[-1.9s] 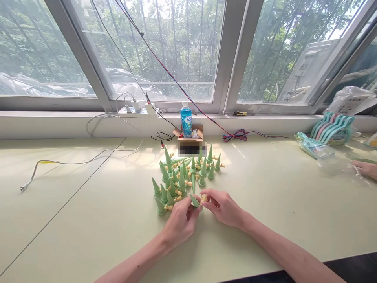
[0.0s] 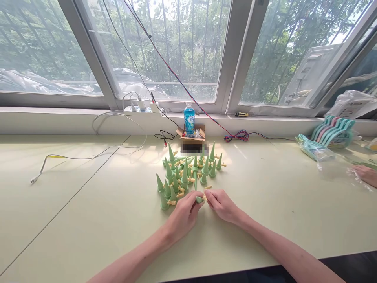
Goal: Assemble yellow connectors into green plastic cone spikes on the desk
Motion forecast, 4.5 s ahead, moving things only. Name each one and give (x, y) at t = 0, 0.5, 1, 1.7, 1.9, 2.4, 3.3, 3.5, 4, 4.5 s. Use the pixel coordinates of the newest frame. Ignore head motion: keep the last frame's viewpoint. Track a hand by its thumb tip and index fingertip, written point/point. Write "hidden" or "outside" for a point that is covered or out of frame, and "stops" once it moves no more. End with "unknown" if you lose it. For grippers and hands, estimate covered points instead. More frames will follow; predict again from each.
green plastic cone spike: (199, 200) (199, 198) (198, 200) (199, 196) (200, 194) (204, 193) (203, 206) (204, 206) (206, 195) (201, 202)
yellow valve connector: (205, 197) (207, 200) (206, 202) (205, 195) (205, 194) (209, 189) (206, 197) (207, 197) (212, 192) (207, 197)
left hand: (201, 203)/(206, 202) (207, 202)/(205, 202) (205, 205)/(206, 205) (202, 202)/(206, 200) (203, 201)/(206, 202) (201, 197)/(201, 194) (204, 206)/(202, 196) (205, 206)/(203, 198) (199, 198)/(198, 195) (199, 192)/(201, 212)
right hand: (206, 191)/(214, 205) (206, 201)/(217, 205) (206, 202)/(216, 208) (206, 197)/(215, 208) (206, 198)/(212, 205) (212, 193)/(213, 200) (208, 196)/(214, 207) (208, 196)/(215, 207) (213, 191)/(216, 201) (211, 198)/(209, 205)

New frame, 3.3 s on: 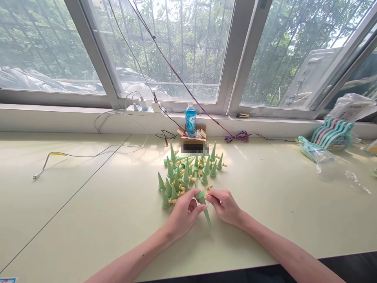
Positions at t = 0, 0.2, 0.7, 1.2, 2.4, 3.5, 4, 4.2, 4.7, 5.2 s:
green plastic cone spike: (204, 205) (204, 205) (206, 194) (201, 201) (202, 198) (197, 193) stops
left hand: (205, 204)/(203, 195) (205, 205)/(204, 197) (200, 197)/(198, 194) (200, 191)/(201, 211) (205, 199)/(201, 200) (200, 199)/(199, 198) (201, 200)/(198, 192) (200, 200)/(199, 192) (200, 200)/(198, 192) (196, 198)/(197, 194)
right hand: (209, 195)/(215, 206) (209, 195)/(215, 206) (214, 190)/(216, 200) (211, 197)/(209, 204) (208, 197)/(216, 207) (214, 185)/(213, 191) (208, 195)/(203, 191) (209, 195)/(205, 194) (209, 193)/(207, 193) (211, 191)/(211, 193)

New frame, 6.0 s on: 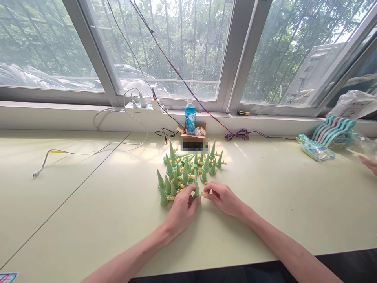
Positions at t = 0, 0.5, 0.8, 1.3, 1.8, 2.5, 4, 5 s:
right hand: (206, 194)/(206, 196) (206, 191)/(207, 198) (205, 195)/(204, 195) (205, 195)/(205, 195) (204, 196)/(205, 197) (204, 198)/(205, 198) (206, 195)/(214, 202) (206, 196)/(207, 201)

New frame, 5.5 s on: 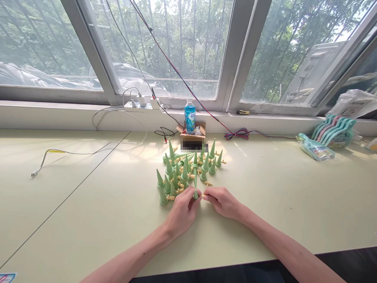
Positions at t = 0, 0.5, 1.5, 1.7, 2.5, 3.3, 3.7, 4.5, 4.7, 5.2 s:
green plastic cone spike: (196, 194) (195, 195) (196, 191) (196, 191) (185, 189) stops
green cone spike with yellow connector: (163, 197) (163, 197) (163, 197) (163, 197) hidden (151, 203) (149, 196) (152, 200) stops
left hand: (199, 198)/(202, 201) (199, 198)/(201, 202) (198, 194)/(201, 187) (198, 195)/(200, 186) (179, 187)/(170, 184) (160, 187)/(158, 195) (157, 181)/(154, 192) (160, 182)/(157, 186) (161, 179)/(160, 181) (158, 180)/(154, 175)
right hand: (206, 196)/(209, 203) (205, 196)/(212, 204) (205, 197)/(205, 198) (205, 198)/(205, 199) (201, 198)/(199, 196) (186, 183)/(192, 164) (183, 175)/(185, 177) (192, 176)/(191, 178) (183, 178)/(184, 179) (191, 179)/(192, 169)

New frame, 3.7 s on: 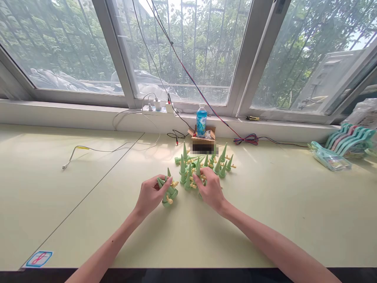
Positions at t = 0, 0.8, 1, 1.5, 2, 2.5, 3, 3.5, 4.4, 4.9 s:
green cone spike with yellow connector: (164, 193) (167, 197) (169, 196) (169, 196) (181, 230) stops
green cone spike with yellow connector: (171, 189) (174, 194) (174, 191) (174, 189) (196, 205) stops
green cone spike with yellow connector: hidden hidden hidden hidden (182, 163) (183, 162) (174, 164) stops
left hand: (172, 180)/(168, 190) (174, 180)/(171, 184) (174, 178)/(173, 180) (172, 178)/(168, 173) (189, 167)/(179, 153) (187, 164)/(187, 166) (179, 165)/(180, 168) (180, 167)/(181, 167) (170, 170)/(171, 171) (175, 174)/(178, 174)
right hand: (196, 175)/(197, 177) (204, 177)/(203, 179) (196, 178)/(196, 179) (204, 179)/(205, 170) (214, 167)/(218, 157) (209, 164)/(206, 163) (198, 169)/(199, 161) (202, 166)/(200, 163) (214, 164)/(214, 157) (214, 163)/(213, 158)

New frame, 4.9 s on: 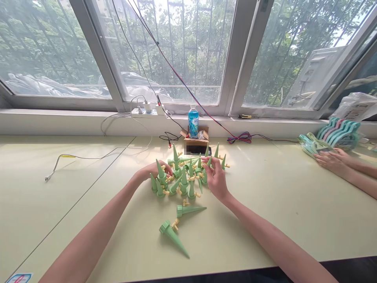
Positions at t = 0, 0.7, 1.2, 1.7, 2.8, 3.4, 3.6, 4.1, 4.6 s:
green cone spike with yellow connector: (173, 237) (173, 237) (167, 226) hidden (169, 211) stops
green cone spike with yellow connector: (189, 210) (189, 210) (189, 210) (191, 205) (181, 202) stops
small yellow connector piece: hidden (142, 170) (185, 252) (186, 210) (208, 184) (201, 183) (200, 184) (203, 187) (204, 188)
green plastic cone spike: hidden hidden (206, 178) (206, 178) (212, 179) (206, 183) (207, 184) (209, 189) (211, 191)
left hand: (169, 178)/(172, 178) (142, 173)/(141, 176) (181, 249)/(182, 256) (181, 213)/(183, 217) (211, 190)/(212, 183) (204, 183)/(204, 187) (204, 184)/(203, 187) (208, 185)/(206, 191) (209, 187)/(207, 191)
right hand: (207, 165)/(206, 160) (215, 171)/(215, 158) (214, 183)/(213, 183) (214, 183)/(213, 185) (212, 181)/(214, 183) (210, 188)/(208, 183) (212, 184)/(209, 182) (214, 185)/(212, 185) (218, 179)/(214, 178)

